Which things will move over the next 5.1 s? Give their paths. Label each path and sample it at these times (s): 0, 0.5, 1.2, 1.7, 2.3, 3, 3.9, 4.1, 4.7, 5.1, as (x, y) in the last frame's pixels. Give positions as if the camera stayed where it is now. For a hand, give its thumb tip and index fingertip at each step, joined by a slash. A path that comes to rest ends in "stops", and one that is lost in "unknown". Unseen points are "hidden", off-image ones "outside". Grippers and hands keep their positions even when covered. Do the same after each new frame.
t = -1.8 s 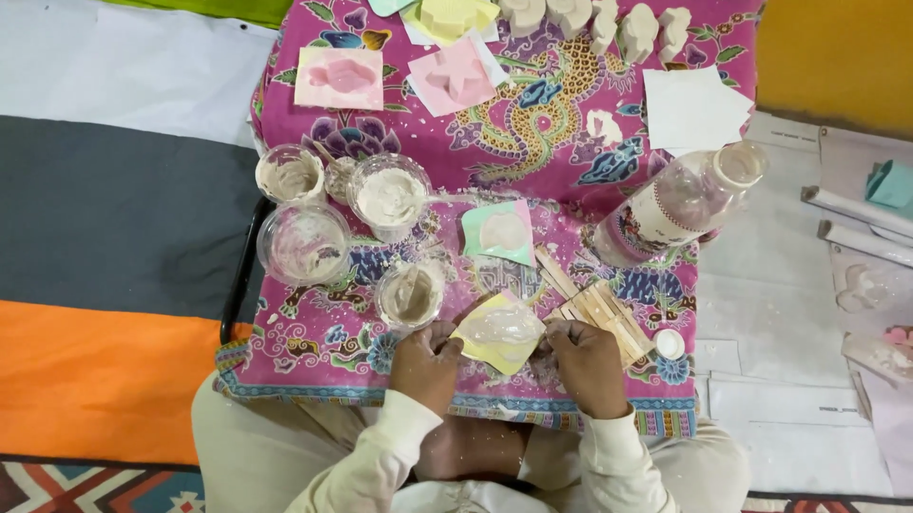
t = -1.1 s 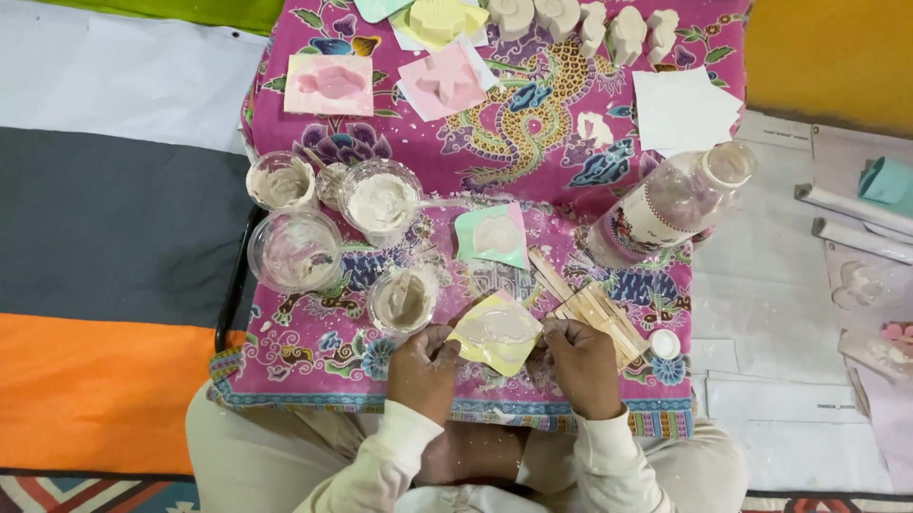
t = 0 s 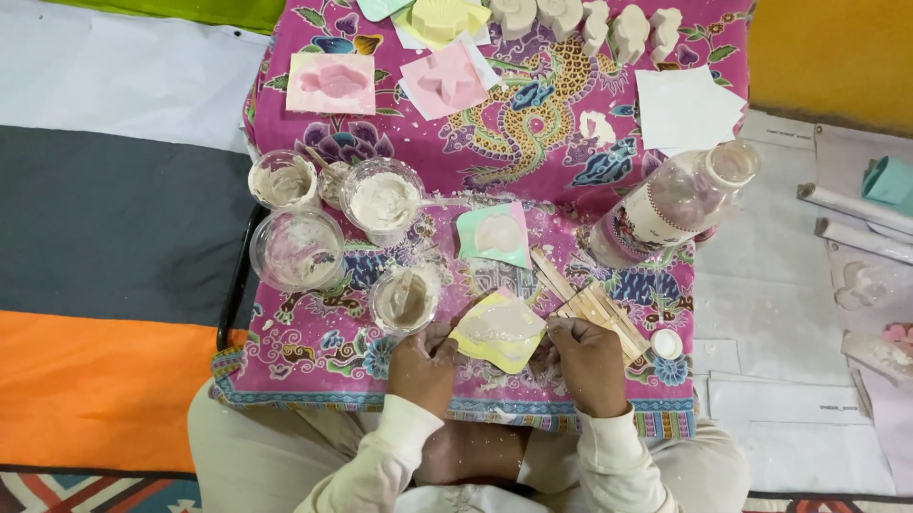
yellow silicone mold filled with plaster: (498, 329) (490, 331) (448, 332) stops
small clear plastic cup of wet plaster: (404, 299) (404, 299) (404, 299) (404, 299) (405, 296) (431, 326) (427, 324) (434, 328) (443, 346) (449, 341)
wooden craft stick: (408, 289) (408, 289) (407, 282) (428, 272) (426, 306) (449, 324) (497, 349) (482, 342) (466, 326) (470, 330)
left hand: (452, 347)/(453, 332) (452, 353)/(450, 332) (454, 349)/(446, 339) (456, 353)/(445, 344) (448, 312)/(381, 279) (451, 323)/(419, 295) (447, 326)/(413, 294) (459, 326)/(419, 298) (457, 326)/(439, 307) (463, 330)/(440, 304)
right hand: (554, 326)/(542, 334) (570, 294)/(545, 311) (410, 278)/(410, 261) (462, 262)/(463, 267) (451, 329)/(452, 333) (475, 361)/(454, 328) (551, 377)/(535, 362) (524, 366)/(514, 359) (502, 359)/(481, 332) (500, 359)/(482, 338)

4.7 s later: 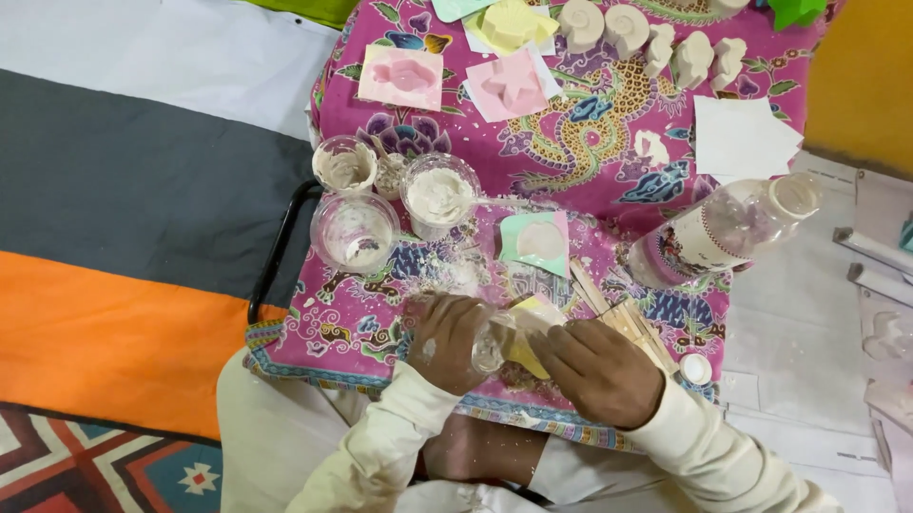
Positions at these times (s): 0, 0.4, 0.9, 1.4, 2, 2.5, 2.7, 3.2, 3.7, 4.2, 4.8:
small clear plastic cup of wet plaster: (484, 343) (489, 340) (494, 340) (487, 336) (478, 335) (490, 348) (493, 344) (494, 347) (484, 324) (443, 297) (439, 302)
wooden craft stick: (511, 326) (512, 331) (521, 363) (513, 341) (531, 372) (528, 373) (522, 364) (505, 337) (509, 325) (608, 355) (531, 360)
left hand: (503, 326)/(491, 304) (508, 330)/(490, 301) (495, 328)/(491, 304) (509, 340)/(482, 300) (499, 337)/(471, 299) (509, 349)/(487, 314) (511, 350)/(489, 312) (511, 347)/(492, 312) (507, 327)/(475, 290) (476, 319)/(423, 269) (474, 372)/(467, 341)
right hand: (549, 364)/(532, 334) (546, 364)/(530, 341) (539, 377)/(527, 375) (541, 360)/(528, 340) (584, 417)/(570, 397) (583, 385)/(570, 369) (580, 383)/(560, 363) (539, 374)/(522, 338) (561, 342)/(554, 329) (634, 380)/(629, 370) (551, 409)/(555, 395)

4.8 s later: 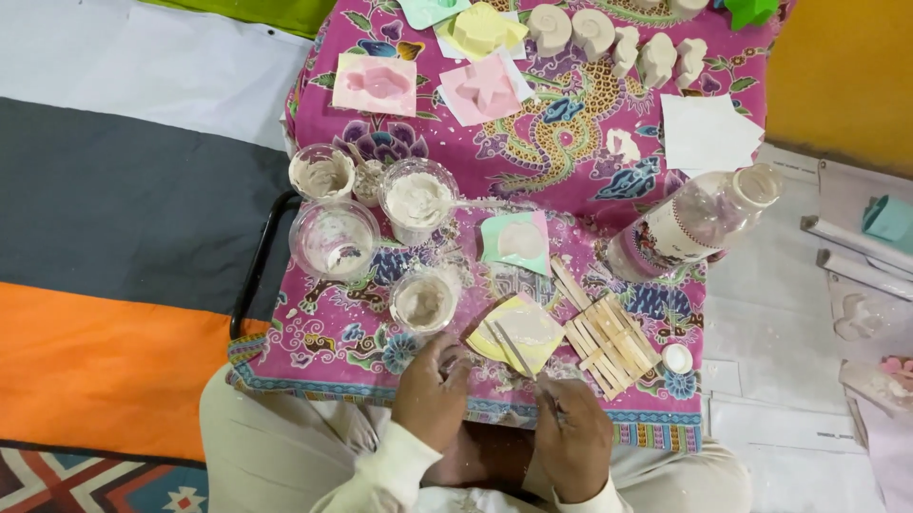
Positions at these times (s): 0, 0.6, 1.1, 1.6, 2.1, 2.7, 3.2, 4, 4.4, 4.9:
yellow silicone mold filled with plaster: (516, 335) (527, 321) (532, 318) (534, 319) (534, 320) (536, 320) (532, 319) (531, 320) stops
wooden craft stick: (516, 352) (501, 341) (503, 341) (513, 341) (523, 343) (568, 337) (541, 331) (532, 335) (529, 331) (523, 334)
left hand: (462, 367)/(454, 338) (471, 341)/(476, 334) (472, 342)/(478, 333) (473, 340)/(479, 330) (473, 339)/(481, 331) (476, 343)/(482, 333) stops
right hand: (538, 398)/(542, 384) (529, 384)/(525, 369) (536, 384)/(532, 366) (547, 374)/(545, 358) (566, 378)/(562, 360) (578, 380)/(581, 367) (553, 379)/(557, 366) (548, 386)/(549, 370) (547, 379)/(546, 364) (545, 376)/(546, 362)

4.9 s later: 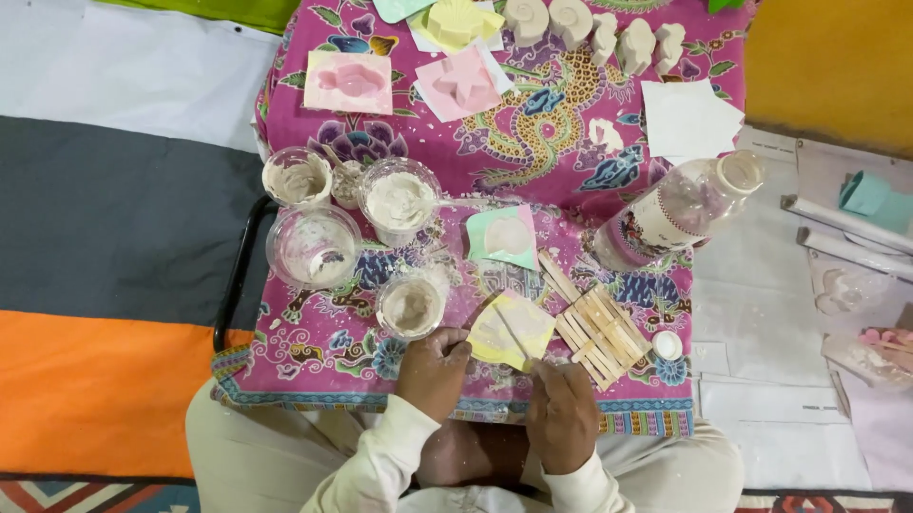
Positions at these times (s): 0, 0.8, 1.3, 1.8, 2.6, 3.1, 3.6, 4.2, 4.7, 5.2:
wooden craft stick: (512, 333) (503, 345) (502, 345) (499, 352) (518, 338) (491, 340) (523, 358) (500, 349) (504, 352) (498, 345)
right hand: (535, 375)/(536, 361) (535, 382)/(534, 366) (538, 376)/(534, 360) (540, 382)/(533, 366) (547, 374)/(544, 360) (532, 377)/(522, 358) (578, 405)/(564, 381) (533, 380)/(527, 365) (535, 380)/(529, 368) (534, 398)/(524, 378)

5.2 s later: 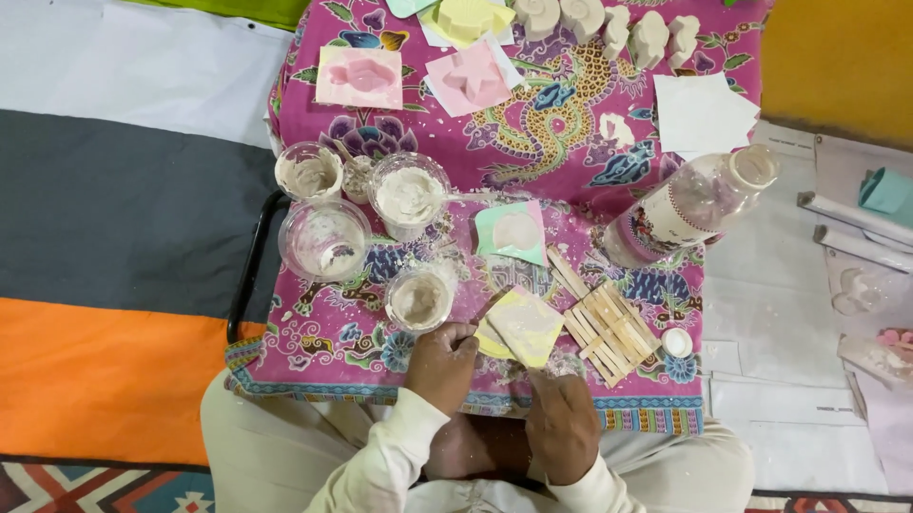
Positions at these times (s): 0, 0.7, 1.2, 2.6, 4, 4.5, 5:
wooden craft stick: (506, 341) (511, 344) (508, 350) (547, 325) (499, 349) (506, 353) (519, 342)
right hand: (542, 393)/(532, 373) (550, 391)/(539, 371) (548, 391)/(539, 369) (580, 364)/(575, 349) (537, 389)/(529, 372) (544, 388)/(539, 374) (556, 386)/(551, 368)

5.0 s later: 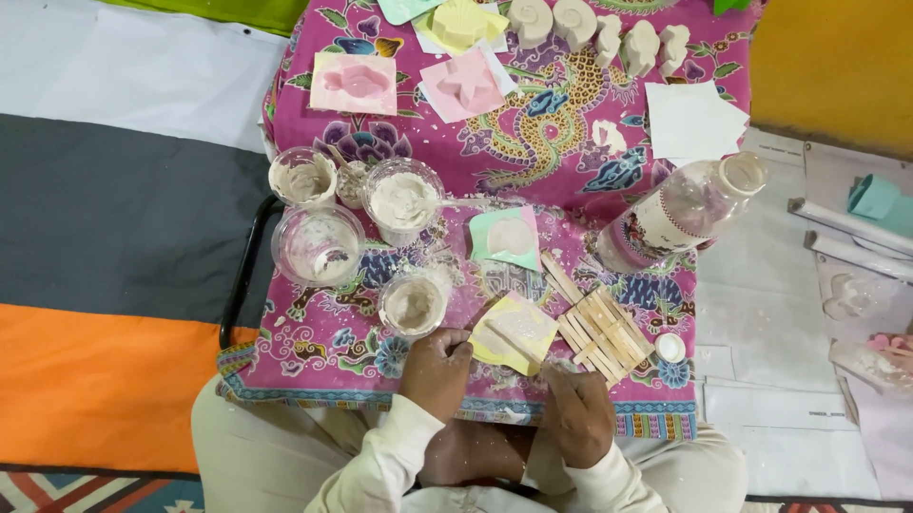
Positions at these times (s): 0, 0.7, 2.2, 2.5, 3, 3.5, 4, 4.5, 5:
wooden craft stick: (514, 342) (499, 344) (559, 331) (525, 342) (500, 365) (513, 345) (499, 346) (519, 341) (510, 336)
right hand: (551, 385)/(546, 367) (538, 381)/(527, 361) (584, 375)/(584, 361) (557, 396)/(558, 378) (534, 405)/(528, 389) (552, 380)/(549, 364) (540, 380)/(528, 360) (552, 378)/(549, 360) (548, 376)/(541, 355)

